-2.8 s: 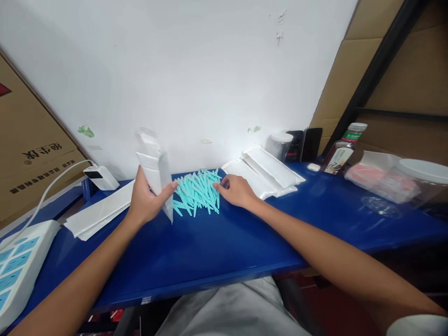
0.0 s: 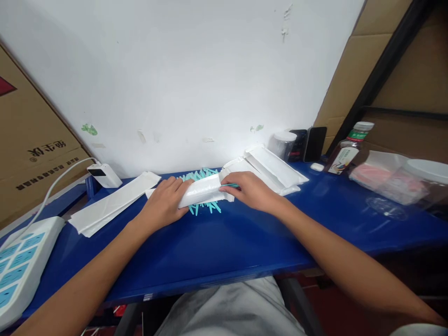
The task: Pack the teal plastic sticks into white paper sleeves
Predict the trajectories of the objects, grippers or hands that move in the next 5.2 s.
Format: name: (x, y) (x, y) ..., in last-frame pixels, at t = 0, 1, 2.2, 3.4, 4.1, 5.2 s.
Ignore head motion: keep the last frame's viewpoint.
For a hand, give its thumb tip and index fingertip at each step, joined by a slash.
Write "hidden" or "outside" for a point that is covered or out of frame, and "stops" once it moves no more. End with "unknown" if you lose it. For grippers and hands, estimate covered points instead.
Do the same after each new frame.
white padded sleeve: (196, 191) (164, 165) (190, 183) (180, 170) (185, 171) (194, 189)
teal plastic sticks: hidden hidden hidden hidden (218, 200) (257, 154)
left hand: (185, 203)/(195, 183) (182, 183)/(165, 167) (181, 200)/(184, 178) (180, 186)/(171, 167) (190, 190)/(177, 168) (188, 204)/(192, 187)
right hand: (221, 188)/(224, 193) (216, 189)/(224, 190) (244, 153)/(249, 163) (239, 155)/(233, 159) (221, 202)/(229, 207) (270, 153)/(279, 159)

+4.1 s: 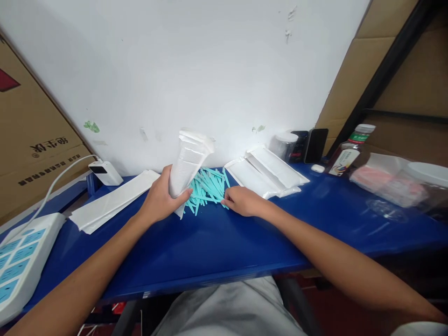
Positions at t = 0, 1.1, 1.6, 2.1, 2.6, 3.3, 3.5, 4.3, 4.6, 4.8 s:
white padded sleeve: (187, 170) (196, 188) (197, 187) (198, 188) (201, 190) (174, 170) (191, 170) (193, 183) (198, 192) (199, 193)
teal plastic sticks: (219, 200) (258, 155) (233, 169) (232, 170) hidden hidden hidden hidden hidden hidden
teal plastic sticks: hidden hidden hidden hidden hidden hidden (222, 192) (241, 162) (230, 177) (231, 181)
left hand: (191, 189)/(178, 167) (189, 203)/(193, 186) (191, 204)/(195, 184) (190, 204)/(196, 186) (194, 205)/(199, 184) (189, 185)/(172, 163) (194, 193)/(182, 168) (188, 202)/(190, 181) (190, 208)/(197, 186) (190, 208)/(198, 185)
right hand: (222, 202)/(230, 207) (272, 153)/(280, 160) (244, 174)/(249, 179) (249, 171)/(248, 175) (224, 177)/(219, 174) (216, 201)/(225, 199) (223, 199)/(231, 200) (252, 168)/(257, 173) (244, 176)/(248, 183) (240, 179)/(247, 187)

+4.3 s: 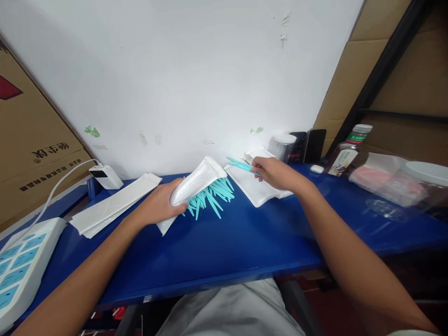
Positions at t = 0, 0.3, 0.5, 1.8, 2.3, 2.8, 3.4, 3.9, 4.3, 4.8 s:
white padded sleeve: (193, 186) (198, 195) (198, 196) (156, 169) (185, 174) (187, 182) (197, 195) (199, 191) (192, 181) (194, 190)
teal plastic sticks: (239, 164) (229, 179) (230, 183) hidden hidden hidden hidden hidden hidden hidden
teal plastic sticks: hidden hidden hidden hidden (223, 191) (236, 163) (231, 188) hidden hidden hidden
left hand: (188, 205)/(190, 183) (190, 211)/(196, 188) (190, 211)/(197, 188) (176, 180)/(164, 169) (195, 194)/(181, 171) (184, 200)/(183, 176) (187, 211)/(197, 185) (197, 205)/(196, 181) (206, 204)/(185, 172) (197, 195)/(186, 180)
right hand: (250, 170)/(256, 175) (242, 178)/(247, 185) (239, 181)/(246, 188) (230, 176)/(230, 180) (227, 196)/(234, 202) (249, 170)/(253, 178) (239, 186)/(245, 190) (228, 174)/(224, 179) (213, 196)/(214, 197) (205, 202)/(210, 202)

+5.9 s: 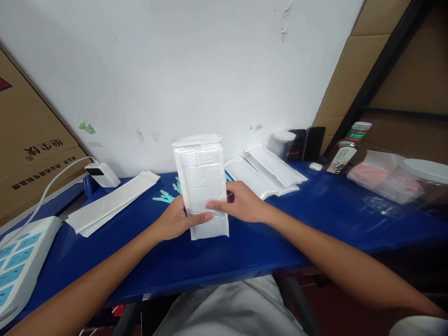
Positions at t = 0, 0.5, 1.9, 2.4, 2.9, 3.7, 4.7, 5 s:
white padded sleeve: (203, 187) (199, 189) (212, 179) (240, 182) (242, 179) stops
white padded sleeve: (113, 202) (113, 202) (113, 202) (113, 202) (113, 202) (117, 200) (124, 202) (124, 206)
teal plastic sticks: hidden hidden hidden hidden hidden hidden (225, 181) (226, 171)
left hand: (212, 217)/(215, 197) (204, 198)/(207, 189) (204, 195)/(208, 193) (196, 190)/(194, 186) (196, 192)/(195, 189) (149, 194)/(136, 178) (150, 200)/(139, 188) (152, 204)/(144, 189)
right hand: (205, 208)/(209, 202) (214, 185)/(213, 191) (220, 179)/(218, 180) (235, 174)/(238, 166) (241, 195)/(238, 185) (227, 189)/(233, 191) (235, 186)/(237, 189) (239, 178)/(242, 182)

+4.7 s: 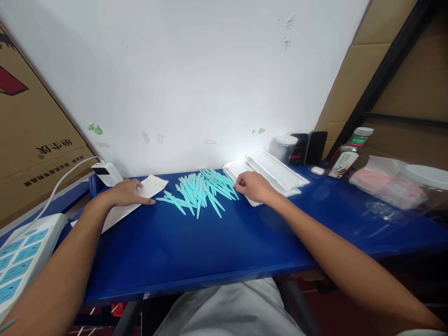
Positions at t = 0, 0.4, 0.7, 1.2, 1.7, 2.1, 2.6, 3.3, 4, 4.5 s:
white padded sleeve: (128, 201) (128, 205) (132, 206) (163, 189) (179, 189) (179, 190) (167, 167) (192, 180) (179, 181) (189, 186)
teal plastic sticks: (227, 183) (228, 172) (224, 175) (216, 182) (214, 191) (214, 190) hidden hidden hidden hidden
teal plastic sticks: hidden hidden hidden hidden hidden hidden hidden (224, 189) (226, 168) (222, 185)
left hand: (153, 200)/(143, 188) (155, 204)/(147, 189) (157, 203)/(148, 180) (183, 197)/(183, 163) (191, 201)/(200, 173) (187, 199)/(197, 171) (177, 179)/(158, 150) (186, 198)/(185, 170) (173, 195)/(176, 170) (182, 198)/(187, 174)
right hand: (237, 188)/(239, 191) (241, 179)/(244, 184) (237, 182)/(239, 187) (230, 189)/(233, 194) (226, 194)/(230, 199) (224, 190)/(227, 196) (233, 168)/(229, 172) (231, 195)/(234, 198) (241, 175)/(244, 181) (228, 182)/(232, 190)

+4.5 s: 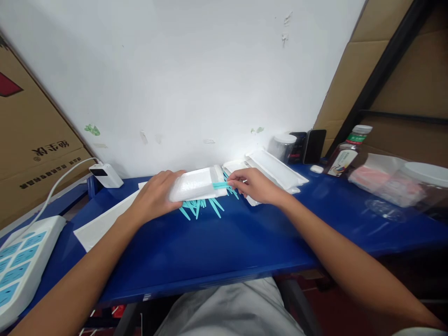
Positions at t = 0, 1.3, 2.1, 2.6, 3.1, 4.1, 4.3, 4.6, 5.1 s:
white padded sleeve: (188, 187) (185, 171) (178, 184) (188, 190) (177, 164) (188, 174) stops
teal plastic sticks: hidden (212, 197) (223, 172) (222, 193) hidden hidden hidden hidden hidden
teal plastic sticks: hidden hidden hidden hidden hidden (227, 181) (232, 170) (230, 190) (233, 198)
left hand: (181, 199)/(186, 174) (189, 190)/(173, 163) (175, 199)/(176, 174) (182, 201)/(190, 180) (181, 182)/(164, 158) (189, 193)/(179, 169) (183, 193)/(176, 170) stops
right hand: (227, 182)/(231, 190) (215, 206)/(220, 202) (237, 179)/(241, 184) (228, 193)/(233, 197) (236, 163)/(231, 167) (238, 182)/(242, 190) (242, 177)/(246, 184) (235, 201)/(243, 204) (242, 208)/(248, 211)

